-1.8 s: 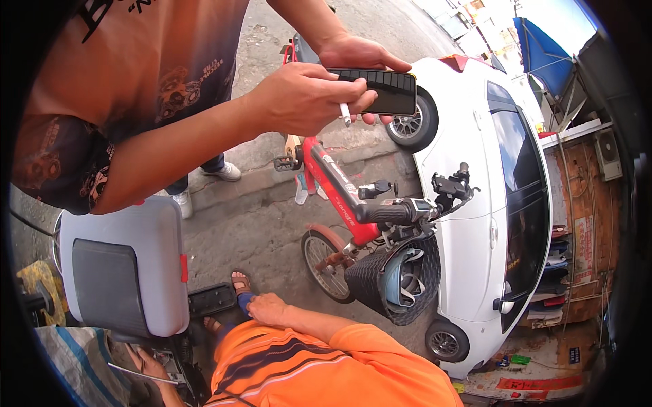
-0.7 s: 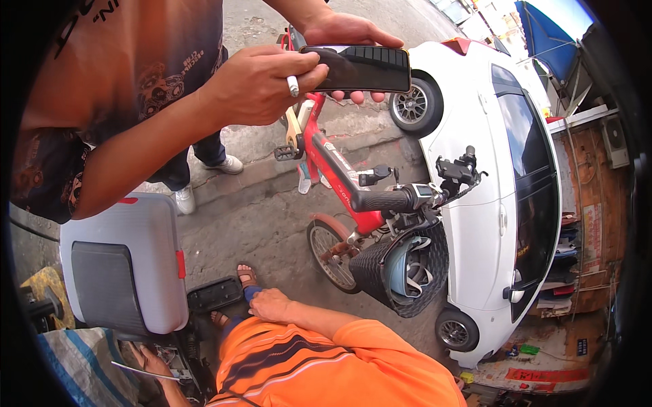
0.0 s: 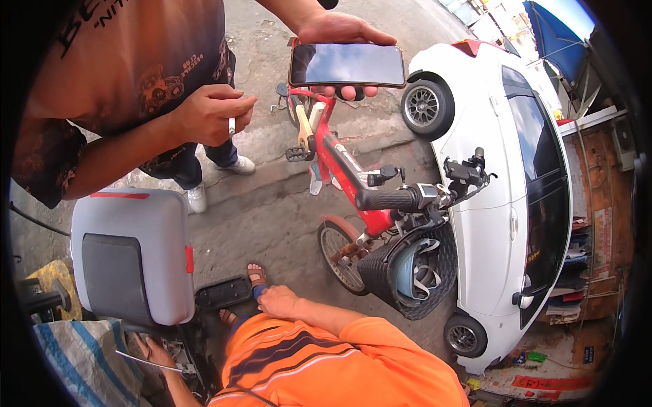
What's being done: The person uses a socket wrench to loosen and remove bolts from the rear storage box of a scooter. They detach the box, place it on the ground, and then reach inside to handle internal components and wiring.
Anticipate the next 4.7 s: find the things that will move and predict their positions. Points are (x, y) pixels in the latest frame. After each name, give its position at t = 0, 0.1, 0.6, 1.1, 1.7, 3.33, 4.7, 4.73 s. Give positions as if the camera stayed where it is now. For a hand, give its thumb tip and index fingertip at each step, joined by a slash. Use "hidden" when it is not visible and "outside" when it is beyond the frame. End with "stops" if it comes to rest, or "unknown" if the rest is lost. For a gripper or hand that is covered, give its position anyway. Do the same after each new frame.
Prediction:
metal T-handle socket wrench: (150, 363) (151, 363) (152, 362) (156, 359) (144, 335) stops
left hand: (147, 339)/(136, 330) (147, 338)/(136, 329) (148, 338)/(135, 329) (149, 335)/(137, 327) (167, 314)/(150, 310) (153, 323)/(154, 324) stops
right hand: (261, 309)/(267, 304) (261, 309)/(268, 304) (253, 312)/(258, 306) (202, 337)/(202, 333) (150, 362)/(139, 347) (151, 352)/(140, 351) (133, 346)/(131, 331) (135, 346)/(128, 337)

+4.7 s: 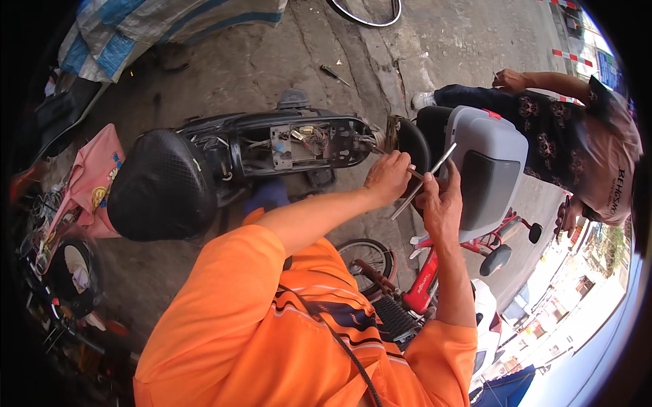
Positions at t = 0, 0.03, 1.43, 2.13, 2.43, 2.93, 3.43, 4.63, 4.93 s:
metal T-handle socket wrench: (413, 172) (414, 173) (415, 176) (414, 169) (416, 173) (416, 171) (416, 172) (400, 179) (409, 170)
left hand: (410, 169)/(404, 164) (410, 169)/(404, 165) (411, 176)/(409, 169) (411, 172)/(408, 166) (411, 172)/(408, 166) (411, 172)/(408, 165) (410, 174)/(410, 165) (356, 140)/(357, 146) (359, 141)/(358, 131)
right hand: (431, 173)/(434, 164) (434, 178)/(435, 162) (425, 185)/(429, 173) (423, 163)/(425, 174) (439, 182)/(438, 155) (436, 169)/(431, 164) (431, 167)/(431, 169) (426, 200)/(427, 181) (442, 165)/(424, 168)

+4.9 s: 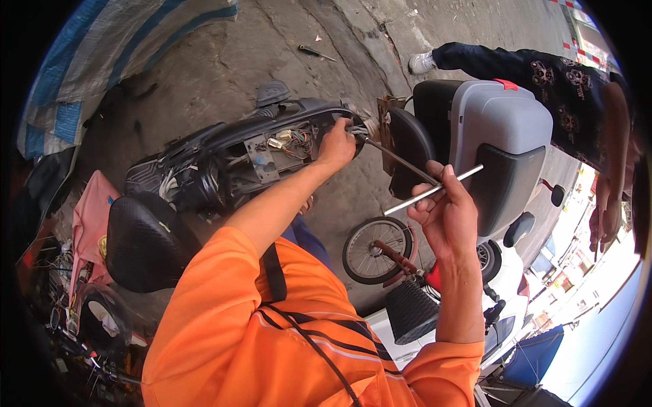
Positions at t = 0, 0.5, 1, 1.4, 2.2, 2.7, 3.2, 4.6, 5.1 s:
metal T-handle socket wrench: (410, 166) (405, 176) (405, 181) (405, 170) stops
left hand: (348, 133)/(347, 120) (363, 119)/(367, 115) (361, 123)/(364, 112) (417, 188)/(418, 174) (415, 183)/(416, 173) (412, 182)/(412, 173) (417, 183)/(415, 175) (407, 172)/(403, 165) (407, 178)/(409, 167)
right hand: (448, 169)/(425, 170) (433, 194)/(467, 179) (430, 215)/(437, 185) (449, 186)/(450, 174) (446, 201)/(464, 171) (450, 199)/(462, 163) (437, 187)/(433, 183) (443, 195)/(445, 160) (430, 164)/(411, 168)

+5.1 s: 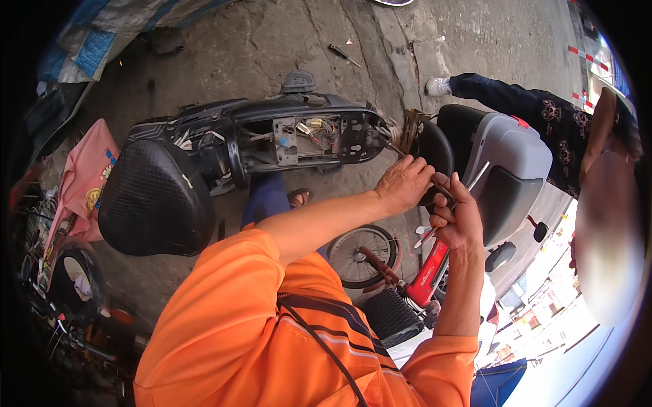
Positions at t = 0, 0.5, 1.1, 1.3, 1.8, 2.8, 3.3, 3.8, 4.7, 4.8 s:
metal T-handle socket wrench: (428, 178) (427, 175) (434, 179) (432, 184) (430, 187) (431, 170) (422, 183) (429, 169) (435, 163) (440, 167)
left hand: (424, 185)/(428, 175) (402, 176)/(398, 162) (412, 145)/(421, 157) (410, 143)/(409, 149) (414, 145)/(416, 150) (417, 145)/(421, 151) (415, 143)/(415, 146) (417, 161)/(408, 151) (439, 161)/(436, 158) (440, 164)/(438, 160)
right hand: (453, 174)/(435, 175) (451, 179)/(442, 176) (460, 192)/(462, 168) (456, 200)/(459, 173) (449, 200)/(450, 177) (460, 160)/(443, 161) (459, 205)/(449, 189) (468, 167)/(471, 147) (467, 184)/(464, 165) (457, 180)/(459, 167)

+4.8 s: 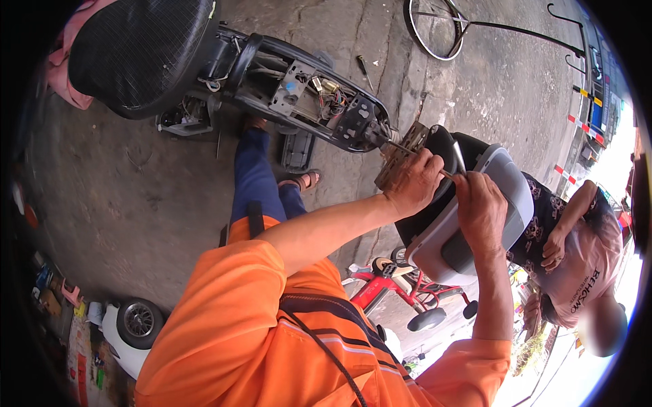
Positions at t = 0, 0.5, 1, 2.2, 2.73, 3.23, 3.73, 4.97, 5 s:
metal T-handle socket wrench: (440, 170) (436, 171) (436, 172) (436, 180) (426, 178) (415, 163) (415, 171) stops
left hand: (436, 173)/(436, 167) (435, 176)/(434, 169) (436, 177)/(432, 170) (429, 183)/(427, 176) (421, 178)/(419, 171) (416, 171)/(417, 161) (407, 176)/(409, 163) (415, 161)/(408, 154) (415, 161)/(408, 153)
right hand: (460, 183)/(465, 170) (467, 176)/(464, 176) (459, 189)/(461, 185) (463, 182)/(442, 200) (439, 196)/(445, 196) (428, 179)/(430, 166) (444, 159)/(426, 160) (435, 160)/(418, 161) (434, 164)/(425, 163)

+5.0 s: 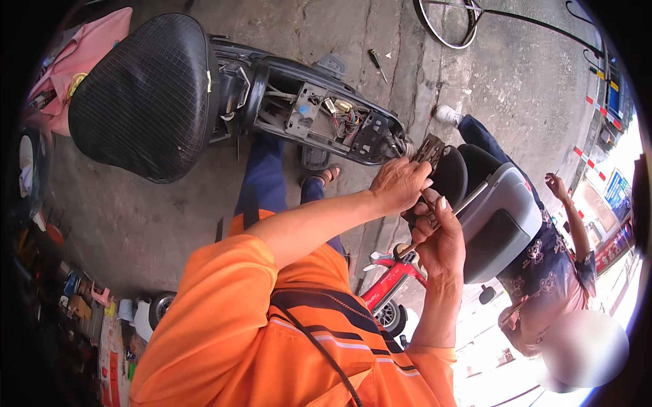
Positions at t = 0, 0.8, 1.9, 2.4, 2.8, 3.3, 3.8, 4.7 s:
metal T-handle socket wrench: (425, 197) (423, 195) (438, 190) (379, 196) (404, 205) (411, 207) (413, 199) (423, 203)
left hand: (428, 183)/(422, 176) (429, 180)/(423, 176) (440, 179)/(432, 174) (396, 186)/(400, 180) (415, 202)/(413, 194) (420, 200)/(417, 192) (422, 201)/(425, 186) (433, 201)/(433, 189)
right hand: (442, 202)/(436, 194) (426, 221)/(429, 210) (439, 196)/(441, 204) (366, 235)/(372, 219) (409, 245)/(409, 220) (418, 242)/(416, 219) (412, 225)/(418, 216) (434, 236)/(431, 215)

